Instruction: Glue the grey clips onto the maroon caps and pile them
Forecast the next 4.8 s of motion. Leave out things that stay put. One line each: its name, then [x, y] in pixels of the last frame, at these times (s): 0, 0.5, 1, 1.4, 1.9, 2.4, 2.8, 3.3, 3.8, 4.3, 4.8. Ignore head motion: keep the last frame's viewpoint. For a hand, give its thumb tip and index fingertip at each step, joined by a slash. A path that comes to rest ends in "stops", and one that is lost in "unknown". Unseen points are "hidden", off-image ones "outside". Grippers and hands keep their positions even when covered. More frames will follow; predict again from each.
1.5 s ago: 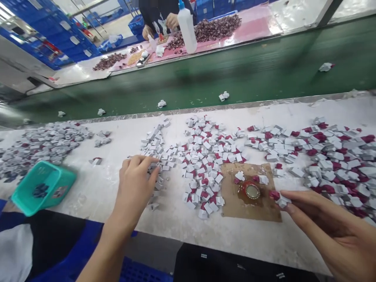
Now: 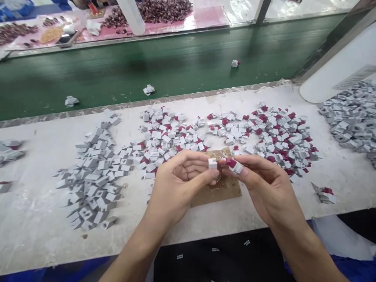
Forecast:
maroon cap with grey piece: [234, 165] [234, 167] [199, 94] [195, 77] [144, 79] stops
grey clip: [213, 164] [223, 166] [195, 107] [172, 96] [140, 81] stops
maroon cap with grey piece: [235, 63] [235, 63] [235, 63] [237, 107] [240, 149] [241, 183] [212, 189] [213, 187] [216, 184] [217, 185] [231, 169]
grey clip: hidden hidden hidden hidden hidden hidden [148, 177] [193, 163] [193, 163] [181, 168] [199, 158]
left hand: [222, 170]/[216, 162] [229, 176]/[222, 169] [203, 117]/[201, 110] [199, 80]/[196, 80] [165, 116]/[167, 108] [88, 163]/[91, 160] [161, 180]/[152, 174] [172, 179]/[173, 171] [189, 163]/[193, 165] [189, 171]/[179, 171] [214, 160]/[209, 152]
right hand: [237, 165]/[233, 159] [231, 170]/[226, 165] [220, 107]/[207, 96] [194, 71]/[199, 64] unknown

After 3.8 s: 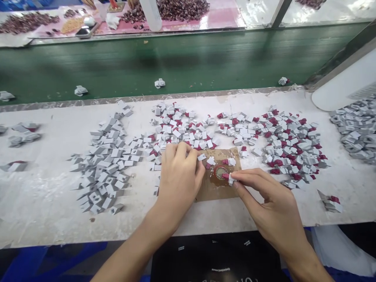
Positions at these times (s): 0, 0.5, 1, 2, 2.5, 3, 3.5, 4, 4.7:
maroon cap with grey piece: [229, 178] [232, 179] [250, 165] hidden [127, 93] [78, 76] stops
grey clip: [201, 157] [194, 161] [214, 152] [231, 148] [142, 108] [72, 77] stops
maroon cap with grey piece: [283, 81] [283, 81] [283, 81] [283, 81] [231, 83] [262, 132] [219, 147] [239, 150] [260, 181]
grey clip: hidden hidden hidden hidden hidden hidden [89, 148] [113, 169] [208, 199]
left hand: [198, 159]/[201, 161] [201, 164]/[190, 164] [226, 156]/[220, 148] [239, 163]/[230, 155] unknown
right hand: [238, 181]/[228, 180] [238, 181]/[230, 180] [250, 163]/[247, 156] [230, 155]/[224, 150] [228, 87]/[224, 81] [264, 138]/[261, 134] [218, 150]/[227, 161] [240, 153]/[248, 153] [263, 183]/[258, 183]

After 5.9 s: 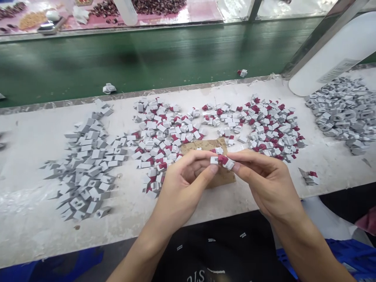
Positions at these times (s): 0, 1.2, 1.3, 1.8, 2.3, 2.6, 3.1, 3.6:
maroon cap with grey piece: [226, 162] [160, 58] [124, 67] stops
grey clip: [214, 161] [156, 60] [120, 69] stops
maroon cap with grey piece: [242, 73] [221, 70] [225, 82] [241, 151] [241, 161] [228, 161] [215, 162] [226, 154]
grey clip: hidden hidden hidden hidden [87, 128] [131, 146] [167, 144] [202, 156]
left hand: [222, 162]/[222, 158] [166, 86]/[162, 80] [154, 94]/[152, 88] [93, 135]/[90, 136] [120, 132]/[125, 135] [151, 151]/[150, 145] [173, 146]/[177, 148] [207, 160]/[210, 158]
right hand: [229, 162]/[227, 154] [218, 66]/[219, 74] [217, 88]/[221, 86] [242, 161]/[239, 158] [244, 169]/[240, 164] [234, 167]/[229, 163] [222, 167]/[214, 165] [228, 162]/[225, 154]

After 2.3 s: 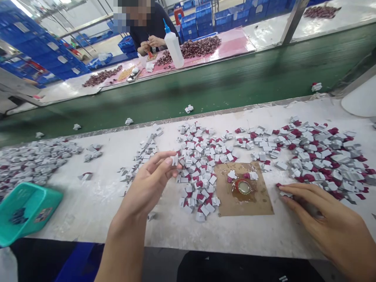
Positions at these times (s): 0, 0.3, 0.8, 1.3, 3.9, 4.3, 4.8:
maroon cap with grey piece: [283, 190] [271, 192] [259, 192] [275, 190] [178, 115] stops
grey clip: [175, 161] [191, 171] [213, 171] [245, 184] [175, 120] stops
maroon cap with grey piece: [317, 87] [317, 87] [317, 87] [317, 87] [282, 203] [274, 200] [259, 196]
left hand: [176, 153]/[175, 153] [196, 170]/[192, 163] [214, 168]/[216, 169] [246, 185]/[248, 183] [158, 154]/[161, 154] [160, 155]/[161, 157] [192, 177]/[191, 174]
right hand: [286, 199]/[279, 191] [275, 196]/[268, 189] [261, 194]/[252, 190] [268, 191]/[266, 182] [288, 207]/[284, 197] [281, 202]/[281, 195] [263, 198]/[255, 189]

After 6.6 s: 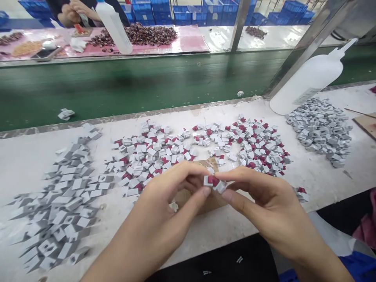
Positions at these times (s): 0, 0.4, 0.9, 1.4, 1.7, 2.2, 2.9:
maroon cap with grey piece: [217, 184] [167, 105] [155, 103] [103, 119] stops
grey clip: [207, 181] [173, 162] [133, 141] [97, 121] stops
maroon cap with grey piece: [240, 94] [234, 94] [216, 98] [172, 228] [223, 222] [228, 220] [197, 215]
left hand: [210, 189]/[215, 185] [166, 104]/[162, 108] [166, 105]/[164, 104] [209, 199]/[212, 197] [134, 216]/[144, 202] [102, 209]/[97, 207] [176, 212]/[176, 199]
right hand: [220, 194]/[213, 182] [234, 101]/[232, 97] [212, 102]/[213, 99] [212, 205]/[209, 189] [234, 212]/[234, 198] [235, 202]/[231, 193] [214, 196]/[206, 190]

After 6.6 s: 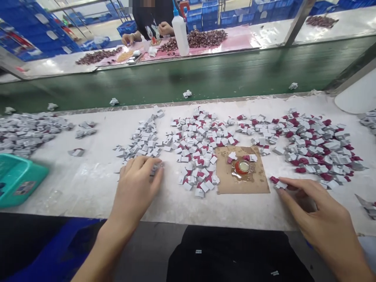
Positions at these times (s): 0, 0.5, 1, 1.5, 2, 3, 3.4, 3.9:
maroon cap with grey piece: [278, 183] [276, 183] [257, 170] [251, 170] [264, 169] [215, 97] [216, 92] [203, 92]
grey clip: [156, 167] [163, 170] [176, 173] [174, 180] [241, 171] hidden hidden [200, 93]
maroon cap with grey piece: [293, 86] [293, 86] [293, 86] [293, 86] [293, 86] [293, 86] [225, 80] hidden
left hand: [157, 168]/[159, 166] [160, 172]/[160, 172] [176, 177]/[174, 174] [179, 181]/[177, 179] [249, 172]/[241, 167] [213, 103]/[213, 101] [219, 86]/[212, 86] [150, 125]/[149, 119]
right hand: [282, 190]/[278, 181] [280, 191]/[277, 183] [264, 175]/[255, 168] [259, 174]/[249, 168] [268, 171]/[265, 163] [237, 96]/[231, 87] [219, 89]/[220, 88] unknown

